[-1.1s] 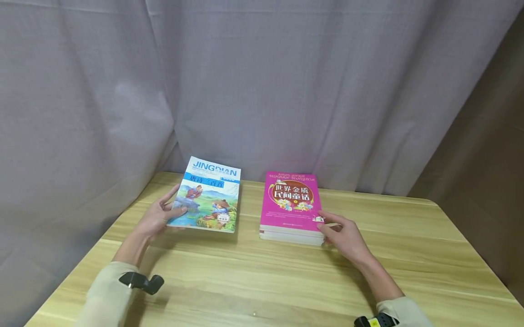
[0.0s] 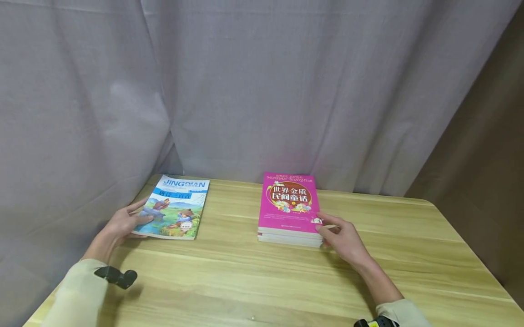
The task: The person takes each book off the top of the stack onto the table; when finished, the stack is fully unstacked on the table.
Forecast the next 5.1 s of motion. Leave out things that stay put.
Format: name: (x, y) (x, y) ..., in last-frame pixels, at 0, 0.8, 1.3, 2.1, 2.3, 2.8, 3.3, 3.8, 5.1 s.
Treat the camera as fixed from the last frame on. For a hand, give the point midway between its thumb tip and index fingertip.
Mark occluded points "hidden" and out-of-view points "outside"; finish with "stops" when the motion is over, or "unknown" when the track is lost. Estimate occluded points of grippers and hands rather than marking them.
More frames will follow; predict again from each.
magenta folk tales book with round emblem: (290, 203) (290, 203) (290, 203) (290, 203) (290, 203) (289, 203) (286, 203) (279, 203) (269, 208)
left hand: (160, 207) (151, 206) (169, 196) (260, 201) (270, 201) (283, 204) (280, 204) (271, 204) (253, 206)

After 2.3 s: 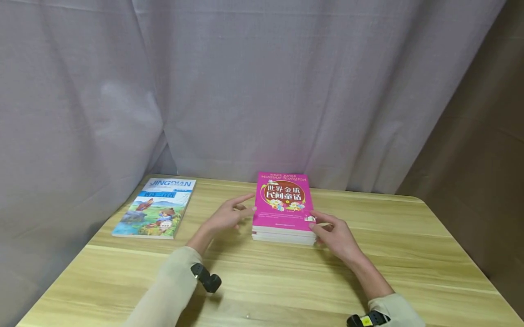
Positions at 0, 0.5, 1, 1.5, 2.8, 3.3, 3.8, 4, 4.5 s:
magenta folk tales book with round emblem: (283, 201) (283, 201) (281, 202) (274, 202) (263, 207) (237, 190) (217, 191) (217, 198) (220, 205)
left hand: (265, 200) (277, 202) (274, 203) (265, 203) (247, 205) (222, 191) (204, 191) (205, 196) (208, 201)

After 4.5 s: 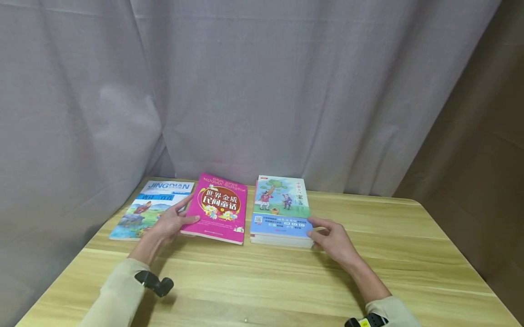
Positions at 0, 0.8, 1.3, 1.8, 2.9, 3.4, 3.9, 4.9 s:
pale green book with blue band: (281, 207) (281, 207) (281, 207) (281, 207) (281, 207) (284, 208) (290, 213) (295, 215)
left hand: (206, 203) (208, 208) (206, 209) (207, 208) (233, 206) (257, 215) (269, 221) (269, 221)

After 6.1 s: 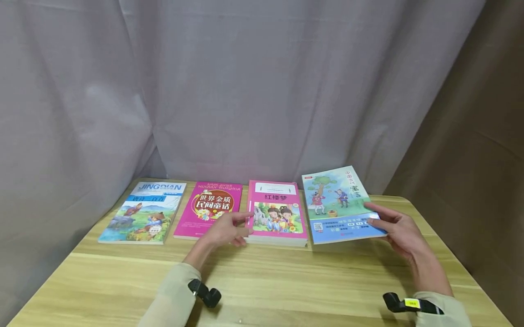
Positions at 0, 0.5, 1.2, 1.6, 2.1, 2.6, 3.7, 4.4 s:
pale green book with blue band: (340, 203) (335, 215) stops
pink book with cartoon children: (276, 210) (276, 210) (276, 210) (276, 210) (276, 210) (276, 209) (288, 220) (299, 210)
right hand: (370, 211) (364, 220) (361, 229) (347, 216) (305, 224) (304, 225) (311, 228) (328, 217)

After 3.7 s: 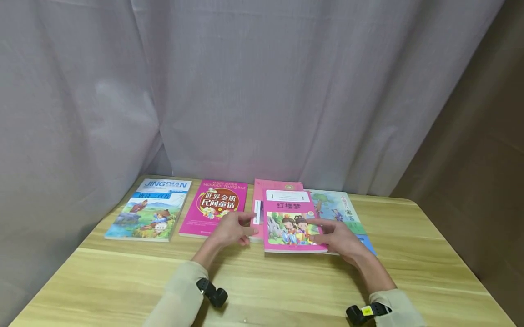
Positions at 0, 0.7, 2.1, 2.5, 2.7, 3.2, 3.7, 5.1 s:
pink book with cartoon children: (293, 220) (306, 210) hidden hidden (395, 223) stops
right hand: (317, 229) (335, 218) unknown

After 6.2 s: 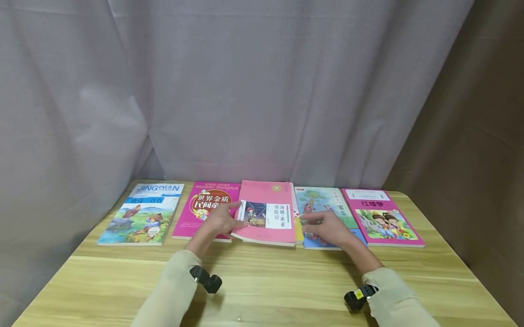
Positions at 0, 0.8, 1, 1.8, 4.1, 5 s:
salmon pink Tom Sawyer book: (265, 212) (250, 220) (248, 221) (218, 226) (90, 298) (91, 298)
left hand: (253, 212) (235, 215) (233, 217) (198, 223) (52, 308) unknown

